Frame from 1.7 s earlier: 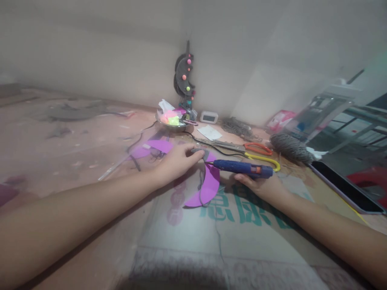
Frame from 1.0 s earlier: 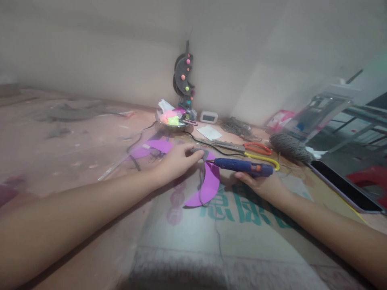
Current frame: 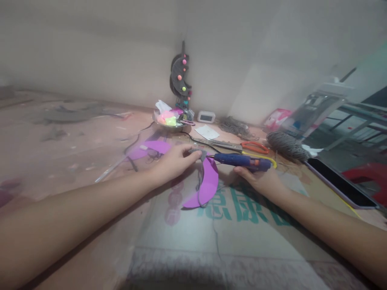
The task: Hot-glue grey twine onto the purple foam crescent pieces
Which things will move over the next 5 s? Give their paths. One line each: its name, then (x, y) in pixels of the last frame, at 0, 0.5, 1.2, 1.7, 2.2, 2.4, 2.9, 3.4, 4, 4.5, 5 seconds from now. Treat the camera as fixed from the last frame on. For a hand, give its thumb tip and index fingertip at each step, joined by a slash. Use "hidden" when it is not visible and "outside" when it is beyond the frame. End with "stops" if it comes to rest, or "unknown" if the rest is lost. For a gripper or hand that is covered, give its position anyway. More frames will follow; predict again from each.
blue hot glue gun: (242, 161) (243, 160) (251, 154) (245, 161) (247, 160) (246, 159) (247, 161) (244, 161) stops
right hand: (233, 165)/(240, 169) (234, 162)/(240, 165) (241, 158)/(236, 164) (236, 167)/(234, 167) (235, 167)/(234, 166) (235, 166)/(235, 165) (236, 167)/(234, 167) (235, 166)/(239, 170) stops

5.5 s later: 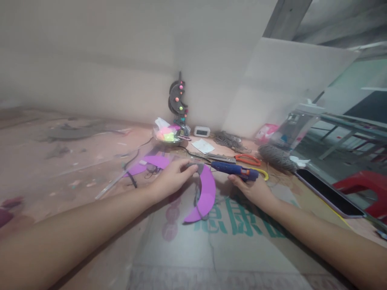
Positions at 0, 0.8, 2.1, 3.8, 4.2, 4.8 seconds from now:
blue hot glue gun: (235, 170) (217, 135) (216, 139) stops
purple foam crescent with twine-wrapped tip: (207, 193) (210, 194) (199, 162) (201, 176) (203, 184) (206, 193)
grey twine strand: (196, 199) (195, 199) (192, 194) (228, 174) (221, 166) (209, 175)
left hand: (198, 166)/(193, 175) (198, 167)/(192, 175) (181, 145)/(178, 156) (190, 156)/(183, 165) (193, 161)/(186, 170) (197, 166)/(190, 174)
right hand: (229, 173)/(232, 178) (214, 141)/(215, 140) (202, 200)/(207, 193) (268, 159)/(277, 154) unknown

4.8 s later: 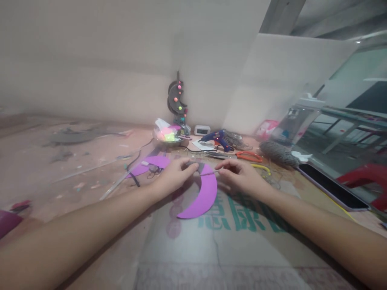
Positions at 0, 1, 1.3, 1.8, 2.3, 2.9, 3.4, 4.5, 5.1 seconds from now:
purple foam crescent with twine-wrapped tip: (208, 191) (209, 195) (209, 196) (209, 196) (210, 204) (211, 211) (215, 221) (228, 206) (228, 204)
grey twine strand: (210, 173) (210, 176) (210, 179) (210, 177) (211, 177) (212, 182) (213, 184) (209, 174) (210, 174)
left hand: (198, 165)/(192, 173) (201, 170)/(195, 178) (202, 169)/(194, 178) (202, 170)/(193, 179) (204, 176)/(196, 183) (207, 181)/(197, 189) (212, 186)/(203, 193) (212, 182)/(209, 184) (209, 176)/(205, 186)
right hand: (218, 171)/(216, 170) (216, 174)/(210, 161) (214, 175)/(210, 168) (215, 176)/(214, 177) (216, 175)/(215, 177) (215, 175)/(214, 178) (215, 176)/(214, 180) (216, 175)/(221, 185) (215, 176)/(221, 186)

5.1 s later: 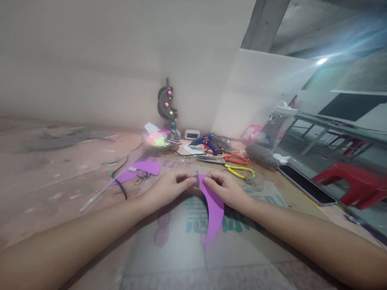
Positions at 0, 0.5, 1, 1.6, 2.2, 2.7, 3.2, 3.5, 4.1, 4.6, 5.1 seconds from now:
purple foam crescent with twine-wrapped tip: (215, 206) (215, 208) (214, 212) (213, 204) (213, 206) (210, 214) (209, 198) (209, 191) (210, 191) (210, 190) (200, 186)
grey twine strand: (198, 177) (197, 178) (195, 180) (195, 176) (198, 177) (201, 180) (195, 172) (197, 167) (196, 167) (198, 166) (197, 162)
left hand: (197, 180)/(194, 190) (198, 183)/(196, 185) (196, 181)/(193, 186) (188, 168)/(190, 174) (194, 180)/(192, 188) (196, 184)/(195, 191) (192, 171)/(186, 181) (189, 167)/(191, 165) (189, 173)/(190, 165) (187, 169)/(187, 165) (180, 161)/(183, 157)
right hand: (203, 179)/(209, 189) (202, 181)/(208, 191) (201, 186)/(207, 195) (203, 180)/(209, 190) (205, 177)/(207, 185) (204, 183)/(197, 174) (206, 174)/(210, 184) (206, 172)/(209, 181) (206, 170)/(208, 180) (206, 170)/(207, 180) (203, 173)/(209, 184)

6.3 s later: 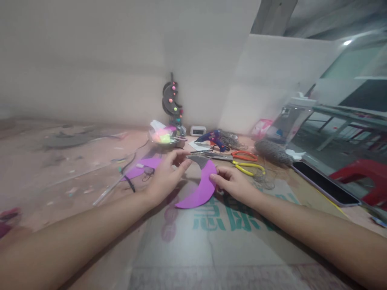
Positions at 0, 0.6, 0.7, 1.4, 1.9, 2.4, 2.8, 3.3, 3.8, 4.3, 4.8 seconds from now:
purple foam crescent with twine-wrapped tip: (207, 184) (208, 190) (207, 195) (208, 194) (209, 194) (212, 206) (212, 209) (210, 181) (214, 170) (212, 171) (213, 157)
grey twine strand: (202, 160) (202, 165) (203, 167) (202, 166) (201, 166) (207, 173) (206, 178) (199, 161) (212, 178) (212, 178) (211, 172)
left hand: (189, 160)/(189, 155) (195, 166)/(195, 167) (197, 167)/(196, 171) (195, 166)/(194, 172) (195, 167)/(193, 175) (201, 175)/(197, 185) (202, 178)/(199, 187) (192, 162)/(192, 162) (187, 158)/(193, 177) (195, 164)/(189, 177) (192, 162)/(187, 171)

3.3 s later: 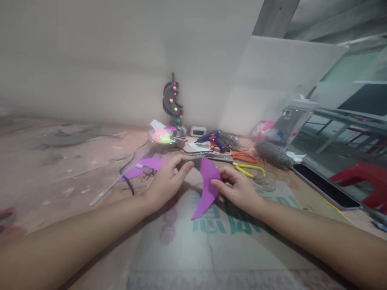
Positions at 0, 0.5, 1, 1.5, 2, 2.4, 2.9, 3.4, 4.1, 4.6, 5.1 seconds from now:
blue hot glue gun: (213, 139) (213, 139) (213, 139) (213, 139) (213, 139) (213, 139) (213, 139) (210, 137) (210, 131) (241, 143) (222, 176)
purple foam crescent with twine-wrapped tip: (210, 182) (214, 171) (212, 172) (213, 158) (200, 144) (202, 145) (216, 169) (215, 169) (215, 170) (205, 157) (207, 159)
grey twine strand: (199, 162) (212, 179) (212, 180) (212, 173) (208, 171) (202, 182) (203, 198) (201, 198) (201, 200) (198, 185) (194, 185)
left hand: (192, 163)/(192, 163) (187, 159)/(193, 178) (195, 164)/(188, 178) (192, 163)/(186, 172) (182, 155)/(180, 166) (185, 156)/(180, 167) (194, 168)/(188, 178) (194, 167)/(187, 177) (194, 167)/(186, 177) (188, 160)/(181, 171) (190, 163)/(184, 173)
right hand: (212, 180)/(214, 180) (223, 177)/(221, 179) (223, 176)/(219, 179) (215, 184)/(222, 182) (220, 189)/(224, 194) (212, 211)/(202, 214) (235, 151)/(233, 144) (215, 147)/(217, 143) (210, 142)/(209, 141) (240, 150)/(237, 157) (223, 183)/(227, 187)

